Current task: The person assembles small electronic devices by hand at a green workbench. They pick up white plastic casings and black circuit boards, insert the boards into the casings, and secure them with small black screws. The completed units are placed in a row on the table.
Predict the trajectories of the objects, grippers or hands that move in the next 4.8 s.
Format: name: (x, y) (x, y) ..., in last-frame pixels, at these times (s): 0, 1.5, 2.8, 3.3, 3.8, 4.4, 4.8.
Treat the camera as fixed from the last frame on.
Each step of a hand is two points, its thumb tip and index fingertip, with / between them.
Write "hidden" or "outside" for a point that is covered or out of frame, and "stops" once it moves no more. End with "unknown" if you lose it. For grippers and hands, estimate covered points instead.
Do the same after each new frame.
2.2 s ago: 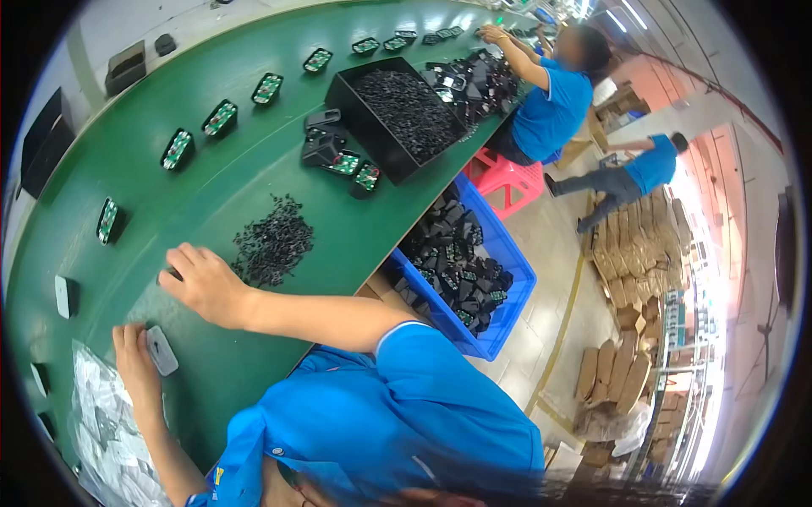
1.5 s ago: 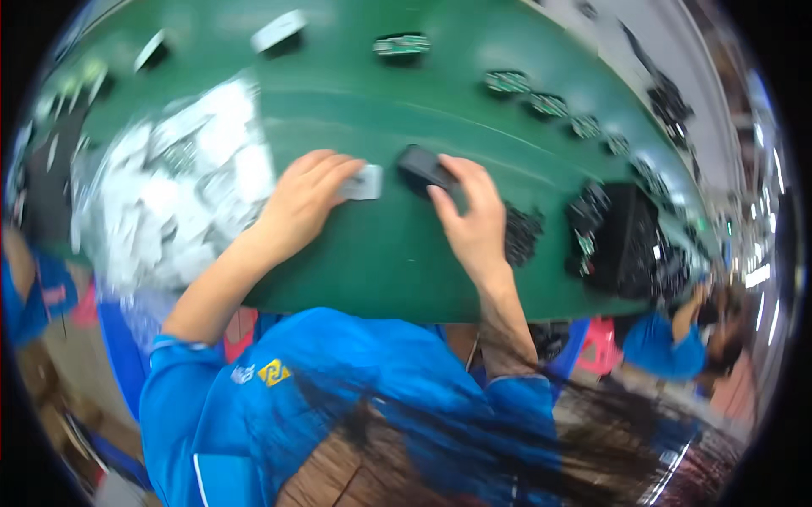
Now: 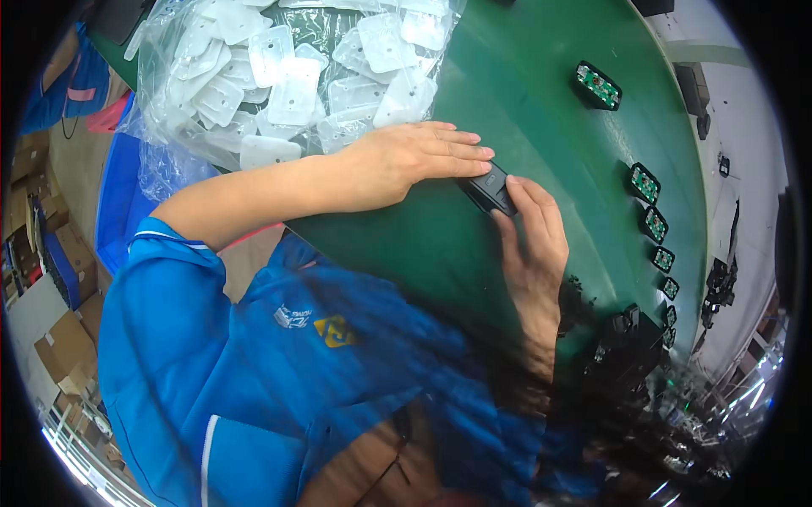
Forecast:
white plastic cover: hidden (614, 36) (592, 12) stops
black casing with circuit board: (488, 188) (606, 45) (586, 25) stops
small black pin: hidden hidden hidden hidden hidden (573, 245) (534, 242)
left hand: (427, 170)/(486, 166) (606, 27)/(588, 23) (572, 79)/(599, 52) outside (375, 22)/outside (390, 66)/(391, 31) (430, 171)/(428, 158)
right hand: (501, 213)/(511, 179) (626, 236)/(635, 216) (575, 280)/(582, 276) (589, 299)/(593, 301) (595, 291)/(595, 292) (582, 250)/(582, 249) (549, 249)/(547, 242)

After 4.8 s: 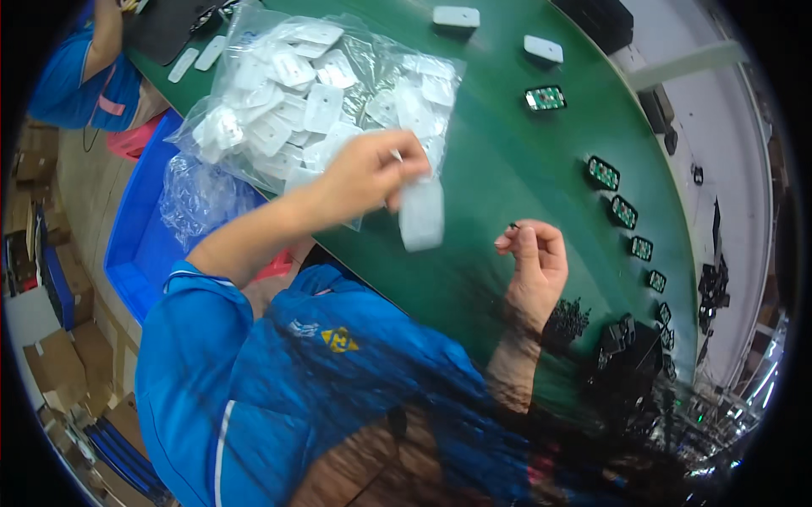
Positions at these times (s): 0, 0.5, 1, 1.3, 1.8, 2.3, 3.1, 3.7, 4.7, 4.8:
black casing with circuit board: (546, 99) (546, 99) (546, 99) (546, 99) (546, 99) (546, 99) hidden hidden (559, 143) (563, 197)
white plastic cover: (421, 212) (473, 343) (450, 302) (491, 289) (505, 255) (522, 257) (520, 263) (506, 266) (486, 208) (492, 212)
small black pin: (513, 227) (565, 235) (557, 278) (529, 278) (511, 267) (524, 271) (515, 267) hidden (487, 206) (490, 209)
left hand: (424, 174)/(422, 167) (477, 338)/(499, 316) (453, 311)/(455, 290) (515, 279)/(523, 264) (519, 223)/(522, 225) (504, 263)/(510, 254) (510, 269)/(513, 263) (497, 267)/(500, 264) (485, 225)/(494, 180) (481, 237)/(496, 190)
right hand: (526, 229)/(523, 226) (573, 245)/(570, 245) (564, 286)/(560, 285) (537, 283)/(536, 281) (509, 275)/(511, 273) (524, 282)/(532, 283) (520, 277)/(532, 278) (506, 269)/(517, 271) (557, 140)/(576, 134) (564, 196)/(578, 189)

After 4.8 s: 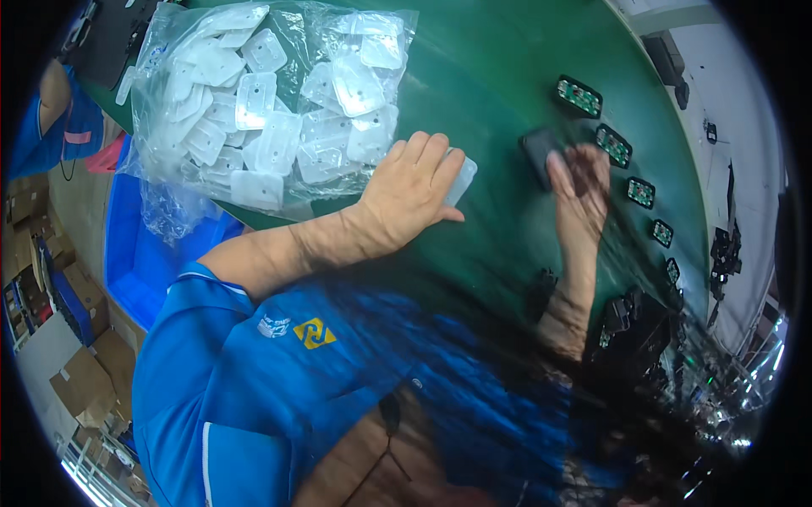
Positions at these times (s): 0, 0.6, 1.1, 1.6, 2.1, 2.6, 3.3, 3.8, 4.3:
black casing with circuit board: (544, 157) (539, 208) (470, 188) (488, 198) (484, 204) (518, 185) (523, 203) (481, 264) (487, 244)
white plastic cover: (459, 179) (480, 195) hidden hidden hidden (503, 187) (508, 210) (492, 230) (476, 258)
small black pin: (455, 176) (481, 193) hidden hidden hidden hidden hidden hidden hidden
left hand: (450, 207)/(461, 154) (457, 193)/(488, 174) (432, 173)/(461, 154) (435, 193)/(472, 179) (448, 196)/(479, 174) (487, 167)/(493, 149) (493, 200)/(492, 182) (481, 216)/(475, 208) (462, 255)/(463, 225)
right hand: (548, 154)/(567, 144) (540, 216)/(561, 186) (476, 209)/(490, 176) (472, 211)/(478, 184) (483, 207)/(489, 182) (519, 186)/(534, 152) (526, 215)/(529, 174) (515, 235)/(509, 195) (477, 273)/(501, 219)

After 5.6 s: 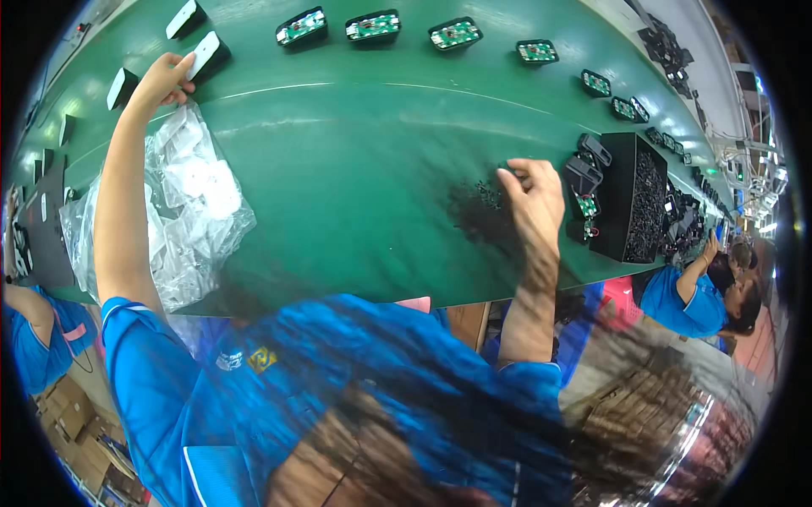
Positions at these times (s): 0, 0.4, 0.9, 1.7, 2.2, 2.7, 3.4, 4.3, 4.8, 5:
black casing with circuit board: (213, 62) (181, 83) stops
white plastic cover: (202, 55) (174, 71) stops
black casing with circuit board: (301, 28) (301, 28) (301, 28) (301, 28) (301, 28) (301, 28) (301, 28) (301, 28) (301, 28) (273, 33)
white plastic cover: hidden hidden (170, 216) (368, 253) (375, 257) (374, 192) (380, 208) (379, 220) (331, 184) (343, 199)
small black pin: hidden hidden hidden (376, 211) (384, 217) (370, 199) (375, 216) (342, 192) (326, 181) (330, 182)
left hand: (193, 53)/(186, 69) (175, 35)/(155, 39) (175, 222)/(157, 211) (368, 227)/(367, 206) (374, 231)/(374, 218) (357, 202)/(364, 192) (368, 230)/(362, 221) (369, 230)/(364, 226) (309, 165)/(310, 158) (326, 180)/(330, 164)
right hand: (503, 173)/(514, 168) (512, 167)/(517, 165) (515, 154)/(517, 153) (382, 213)/(388, 206) (389, 222)/(394, 212) (379, 213)/(384, 208) (376, 224)/(388, 227) (384, 226)/(401, 219) (313, 61)/(322, 27) (289, 44)/(276, 20)

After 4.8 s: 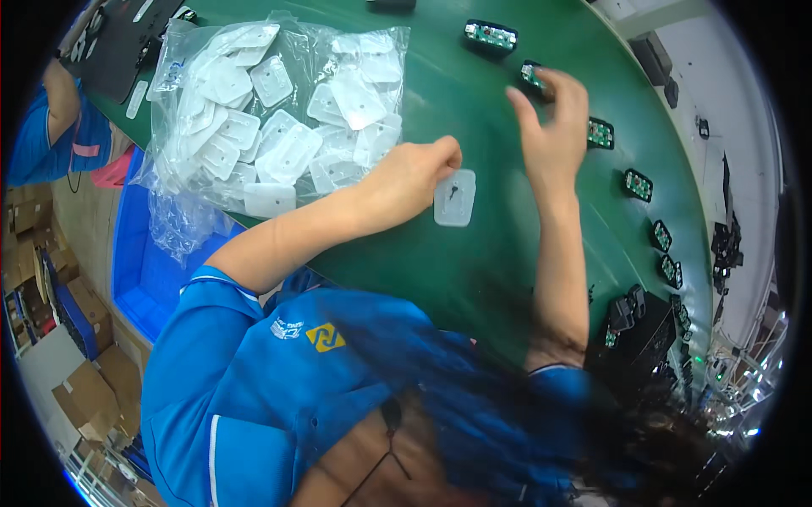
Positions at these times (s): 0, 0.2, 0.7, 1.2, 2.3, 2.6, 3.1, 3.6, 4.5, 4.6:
black casing with circuit board: (490, 37) (482, 35) (536, 213) (505, 224) (470, 221) (473, 219) (477, 224) (484, 226) (477, 232) (478, 233)
white plastic cover: (454, 198) (450, 214) (451, 202) (466, 214) hidden hidden hidden hidden hidden hidden
small black pin: (452, 193) (455, 196) (465, 205) (475, 214) hidden hidden hidden hidden hidden hidden
left hand: (447, 169)/(451, 164) (446, 189)/(459, 179) (438, 241)/(451, 195) (430, 220)/(464, 189) (417, 231)/(456, 209) (424, 226)/(461, 205) (423, 228)/(464, 213) (445, 236)/(468, 206) (433, 227)/(474, 209) (441, 242)/(473, 212)
right hand: (512, 94)/(538, 75) (484, 53)/(490, 26) (548, 218)/(555, 205) (517, 245)/(526, 213) (484, 239)/(472, 211) (487, 235)/(478, 209) (488, 241)/(477, 211) (493, 236)/(486, 208) (501, 244)/(485, 217) (496, 243)/(484, 217)

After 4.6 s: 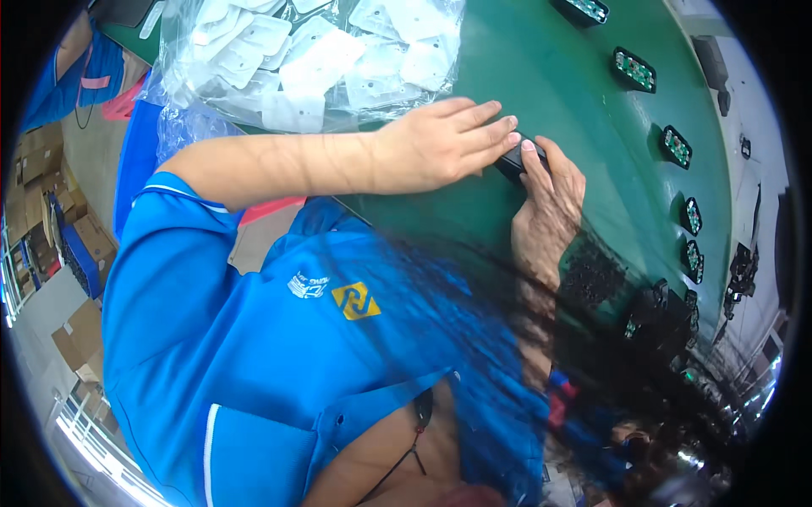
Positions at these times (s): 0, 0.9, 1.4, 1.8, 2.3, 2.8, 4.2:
black casing with circuit board: (518, 156) (532, 160) (536, 165) (540, 175) (584, 135) (555, 161) hidden
left hand: (473, 166)/(513, 136) (490, 172)/(521, 140) (490, 176)/(521, 146) (501, 175)/(531, 145) (576, 149)/(558, 132) (564, 141)/(542, 128) unknown
right hand: (534, 177)/(524, 145) (536, 175)/(534, 149) (535, 179)/(536, 153) (550, 173)/(550, 148) (590, 154)/(591, 125) (569, 145)/(570, 119) (633, 260)/(621, 240)

